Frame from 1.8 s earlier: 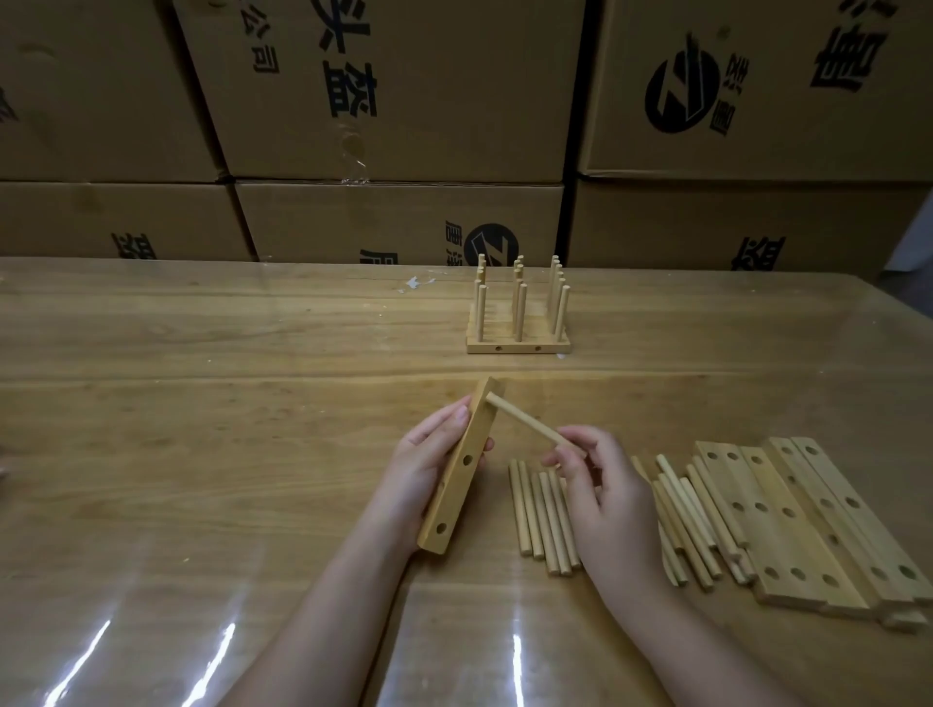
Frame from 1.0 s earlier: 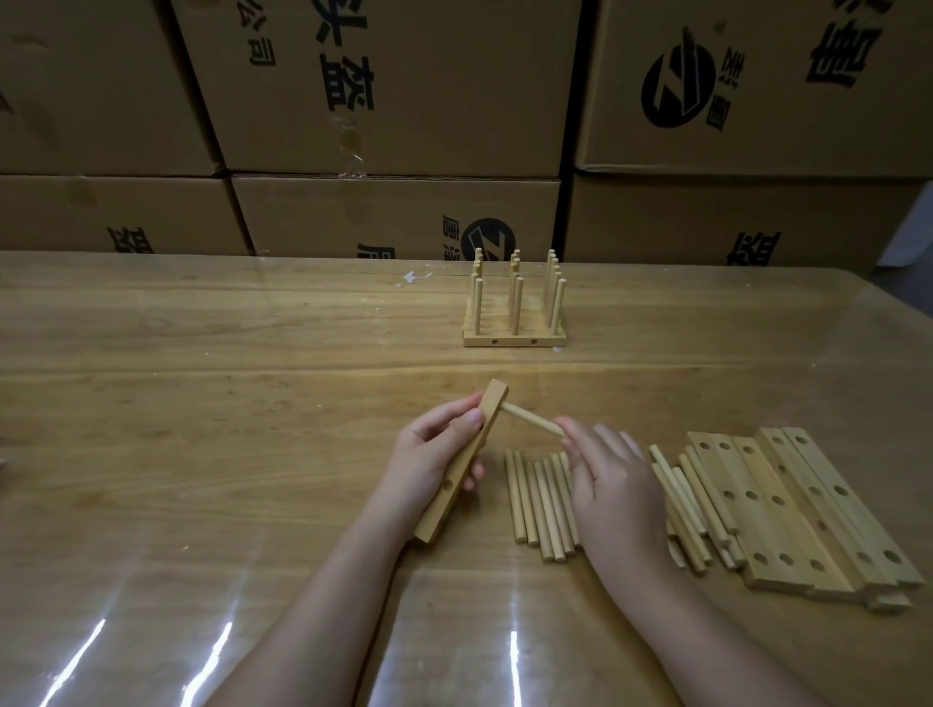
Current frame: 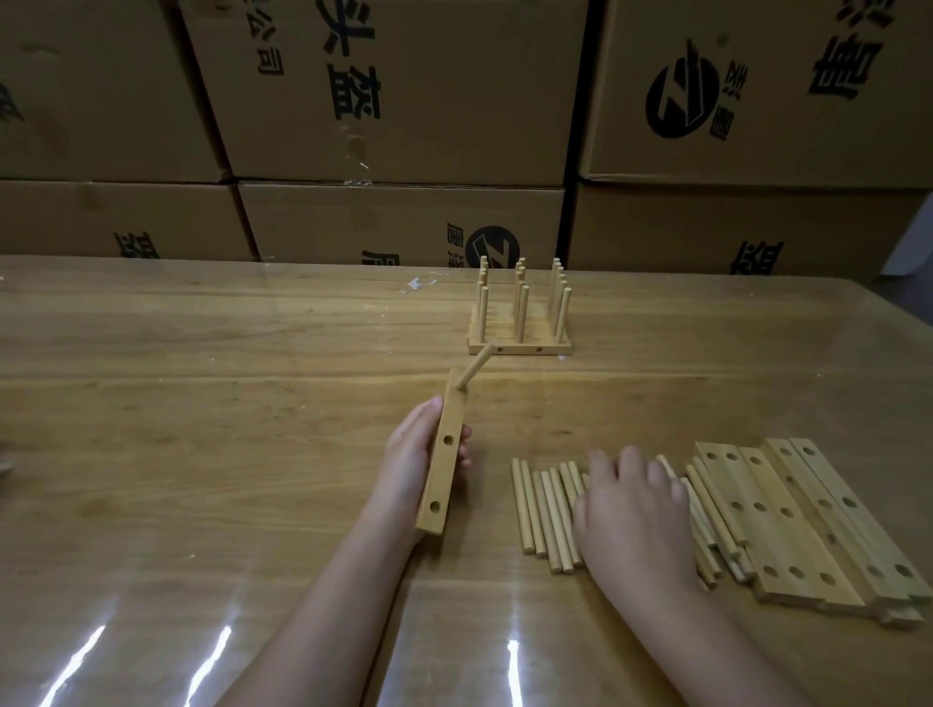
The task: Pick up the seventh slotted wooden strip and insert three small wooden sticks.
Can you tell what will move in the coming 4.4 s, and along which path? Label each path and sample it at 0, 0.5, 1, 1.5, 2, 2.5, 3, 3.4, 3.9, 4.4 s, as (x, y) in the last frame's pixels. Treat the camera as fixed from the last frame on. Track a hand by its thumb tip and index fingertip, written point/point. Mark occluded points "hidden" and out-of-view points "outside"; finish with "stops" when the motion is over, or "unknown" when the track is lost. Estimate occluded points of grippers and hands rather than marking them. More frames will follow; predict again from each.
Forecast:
wooden strip with holes: (443, 450) (448, 457) (455, 461) (456, 462) (460, 465) (460, 464) (438, 452) stops
small wooden stick: (475, 366) (490, 370) (514, 385) (521, 395) (536, 408) (534, 406) (468, 364) (477, 366) (477, 367) (470, 364)
small wooden stick: hidden (554, 457) (505, 457) (505, 464) (510, 468) (510, 468) (470, 420) (476, 424) (476, 425) (469, 422)
small wooden stick: hidden hidden hidden hidden hidden hidden hidden hidden (521, 478) (475, 504)
left hand: (443, 400)/(463, 406) (452, 404)/(467, 411) (464, 408)/(477, 409) (462, 408)/(475, 409) (470, 412)/(478, 409) (471, 412)/(481, 410) (434, 401)/(456, 405) stops
right hand: (583, 481)/(586, 438) (563, 454)/(568, 446) (549, 462)/(545, 454) (529, 474)/(518, 460) (529, 484)/(521, 471) (521, 482)/(518, 453) (586, 473)/(587, 454) (630, 491)/(620, 464) (564, 454)/(549, 442) (496, 508)/(478, 487)

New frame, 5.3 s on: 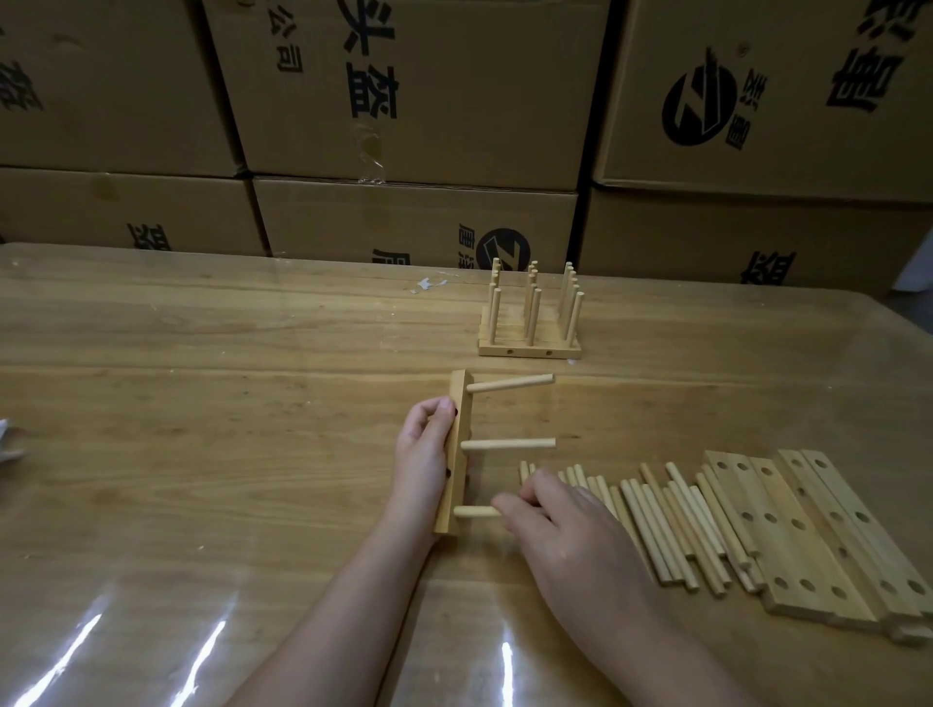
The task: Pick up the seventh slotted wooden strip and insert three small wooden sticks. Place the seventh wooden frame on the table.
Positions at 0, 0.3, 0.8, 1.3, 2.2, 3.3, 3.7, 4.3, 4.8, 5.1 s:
wooden strip with holes: (453, 452) (444, 450) (485, 437) (520, 450) (538, 444) (532, 363) (530, 360) (534, 354) stops
small wooden stick: (512, 383) (475, 366) (469, 353) (454, 375) (479, 383) (488, 331) (489, 325) (492, 320) stops
small wooden stick: (509, 443) (484, 417) (511, 382) (514, 391) (538, 386) (532, 330) (531, 325) (534, 322) stops
small wooden stick: (496, 512) (494, 477) (559, 418) (575, 399) (598, 389) (573, 329) (572, 327) (574, 323) stops
left hand: (450, 401)/(462, 405) (430, 400)/(443, 399) (454, 404)/(423, 373) (454, 398)/(467, 417) (484, 429)/(477, 412) (494, 363)/(479, 352) (504, 360)/(468, 334) (516, 349)/(475, 360) (526, 372)/(522, 362) (532, 426)/(538, 423)
right hand: (519, 541)/(501, 514) (524, 490)/(555, 421) (517, 494)/(531, 456) (568, 469)/(567, 437) (597, 455)/(602, 431) (593, 450)/(588, 434) (591, 450)/(585, 440) (590, 452)/(578, 441) (592, 449)/(579, 443) (631, 440)/(619, 407)

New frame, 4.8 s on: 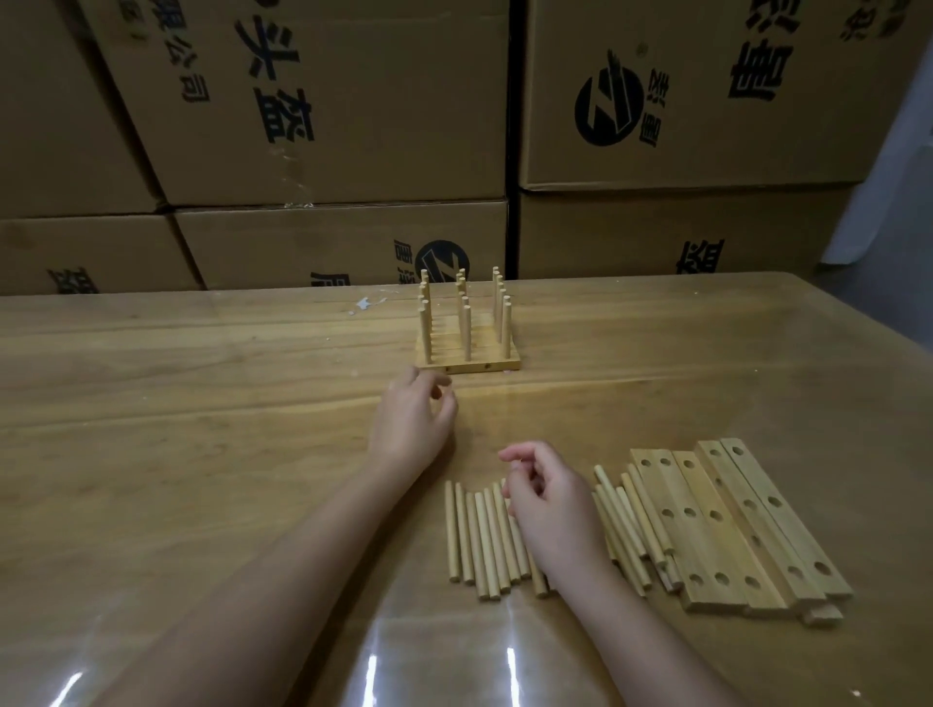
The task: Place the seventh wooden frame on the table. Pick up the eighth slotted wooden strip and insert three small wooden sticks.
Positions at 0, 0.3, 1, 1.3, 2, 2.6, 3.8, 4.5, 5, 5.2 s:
wooden strip with holes: (760, 522) (760, 522) (744, 519) (727, 508) (395, 502) (379, 484) (402, 505) (412, 514) (417, 516) (419, 519)
small wooden stick: hidden hidden hidden hidden hidden hidden (482, 470) (495, 472) (503, 478) (505, 480)
left hand: (451, 388)/(448, 377) (454, 445)/(461, 440) (421, 477)/(436, 484) (424, 474)/(440, 486) (411, 455)/(433, 457) (362, 432)/(405, 443) (414, 448)/(444, 457) (433, 464)/(453, 442) (443, 470)/(458, 441) (448, 471)/(461, 444)
right hand: (511, 463)/(496, 459) (531, 454)/(520, 421) (724, 489)/(747, 487) (698, 483)/(726, 471) (463, 483)/(467, 455) (429, 598)/(421, 583) (492, 495)/(486, 486) (508, 495)/(499, 465) (513, 502)/(507, 478) (513, 503)/(507, 476)

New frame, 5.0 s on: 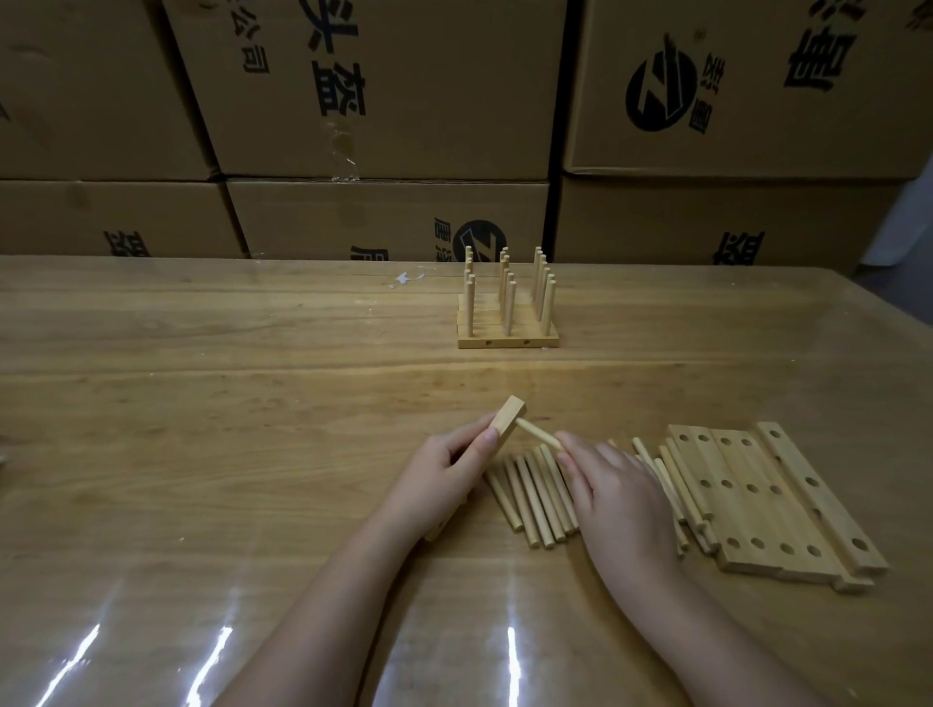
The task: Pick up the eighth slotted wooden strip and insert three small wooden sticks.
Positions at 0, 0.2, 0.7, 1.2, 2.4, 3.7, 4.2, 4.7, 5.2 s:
wooden strip with holes: (475, 466) (477, 468) (480, 470) (484, 471) (425, 434) (479, 472) (431, 442) (439, 449) (445, 455)
small wooden stick: (551, 440) (553, 442) (557, 448) (560, 445) (458, 351) (559, 438) (476, 358) (505, 380) (521, 400)
small wooden stick: (503, 499) (503, 499) (503, 499) (503, 499) (520, 431) (583, 419) (489, 457) (492, 461) (499, 462)
left hand: (497, 429)/(511, 402) (501, 430)/(514, 405) (504, 438)/(516, 406) (508, 437)/(518, 409) (424, 391)/(454, 407) (502, 424)/(518, 412) (428, 389)/(457, 406) (449, 400)/(468, 411) (465, 407)/(467, 424)
right hand: (560, 462)/(555, 441) (560, 464)/(554, 439) (564, 459)/(554, 440) (567, 448)/(546, 442) (537, 463)/(521, 446) (582, 431)/(560, 436) (519, 480)/(495, 449) (519, 482)/(500, 456) (531, 482)/(517, 464)

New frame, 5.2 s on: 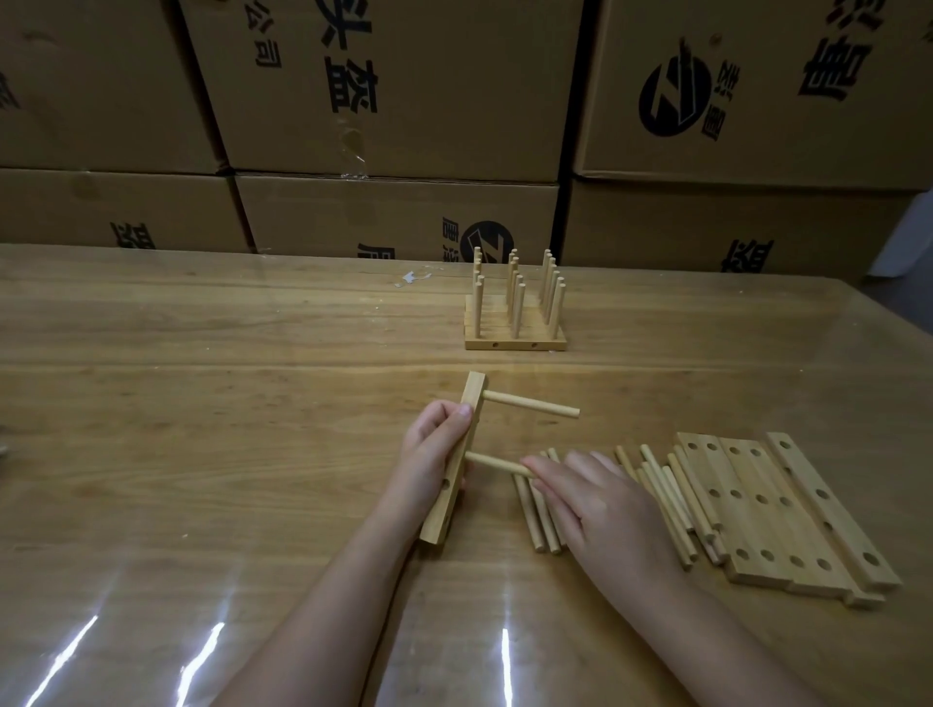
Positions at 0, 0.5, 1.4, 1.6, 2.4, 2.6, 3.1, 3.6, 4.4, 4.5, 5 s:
wooden strip with holes: (453, 458) (458, 463) (457, 465) (457, 459) (481, 481) (485, 484) (490, 484) (451, 451) (418, 434) (420, 434) (434, 437)
small wooden stick: (531, 404) (536, 416) (537, 418) (532, 404) (569, 441) (573, 447) (578, 450) (479, 364) (420, 342) (425, 344) (472, 356)
small wooden stick: (507, 466) (512, 474) (511, 478) (517, 464) (526, 497) (526, 500) (531, 503) (484, 416) (430, 400) (438, 402) (480, 422)
small wooden stick: hidden hidden hidden hidden hidden hidden hidden hidden (502, 493) (499, 494) (484, 508)
left hand: (474, 409)/(476, 427) (481, 417)/(478, 434) (484, 415)/(478, 436) (473, 409)/(480, 429) (506, 418)/(530, 440) (512, 421)/(533, 451) (524, 425)/(539, 442) (434, 391)/(473, 415) (398, 375)/(444, 380) (398, 374)/(445, 377) (420, 377)/(471, 387)
right hand: (539, 487)/(525, 469) (544, 491)/(524, 477) (538, 489)/(517, 469) (532, 475)/(518, 440) (514, 512)/(525, 506) (515, 516)/(530, 519) (520, 493)/(515, 500) (591, 442)/(582, 425) (503, 506)/(506, 501) (503, 507)/(500, 500) (497, 518)/(478, 501)

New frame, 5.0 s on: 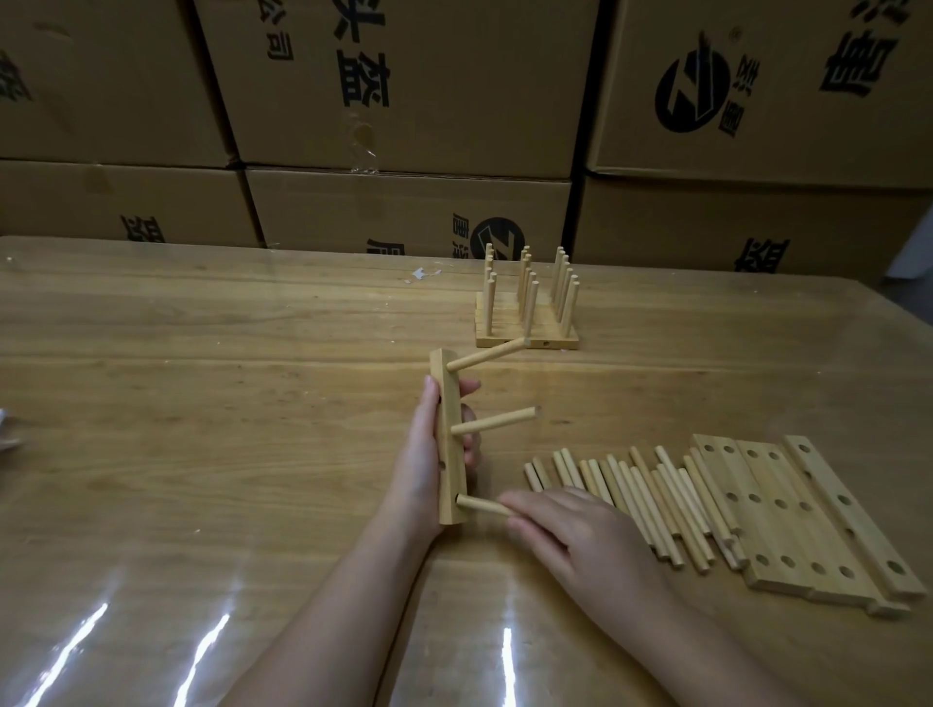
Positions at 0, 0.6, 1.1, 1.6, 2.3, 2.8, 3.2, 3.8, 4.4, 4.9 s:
wooden strip with holes: (448, 436) (455, 442) (464, 448) (468, 450) (468, 449) (445, 439) (463, 432) (540, 432) (536, 444) (550, 435)
small wooden stick: (487, 354) (506, 366) (527, 381) (533, 386) (534, 386) (489, 359) (491, 351) (481, 354) (468, 371) (486, 367)
small wooden stick: (494, 421) (510, 434) (525, 447) (528, 452) (530, 452) (498, 416) (513, 394) (541, 368) (527, 381) (546, 374)
small wooden stick: (499, 509) (503, 511) (508, 516) (509, 520) (509, 521) (508, 488) (537, 455) (608, 385) (595, 390) (614, 381)
left hand: (434, 375)/(485, 386) (444, 376)/(478, 431) (457, 379)/(491, 443) (461, 385)/(490, 445) (462, 386)/(489, 441) (435, 384)/(474, 405) (454, 387)/(488, 400) (473, 390)/(491, 389) (464, 391)/(483, 417) (495, 411)/(503, 414)
right hand: (512, 519)/(493, 501) (514, 527)/(502, 512) (513, 532)/(504, 522) (511, 536)/(499, 527) (509, 531)/(497, 524) (529, 484)/(532, 434) (506, 508)/(514, 477) (594, 442)/(577, 428) (586, 445)/(570, 429) (615, 434)/(599, 417)

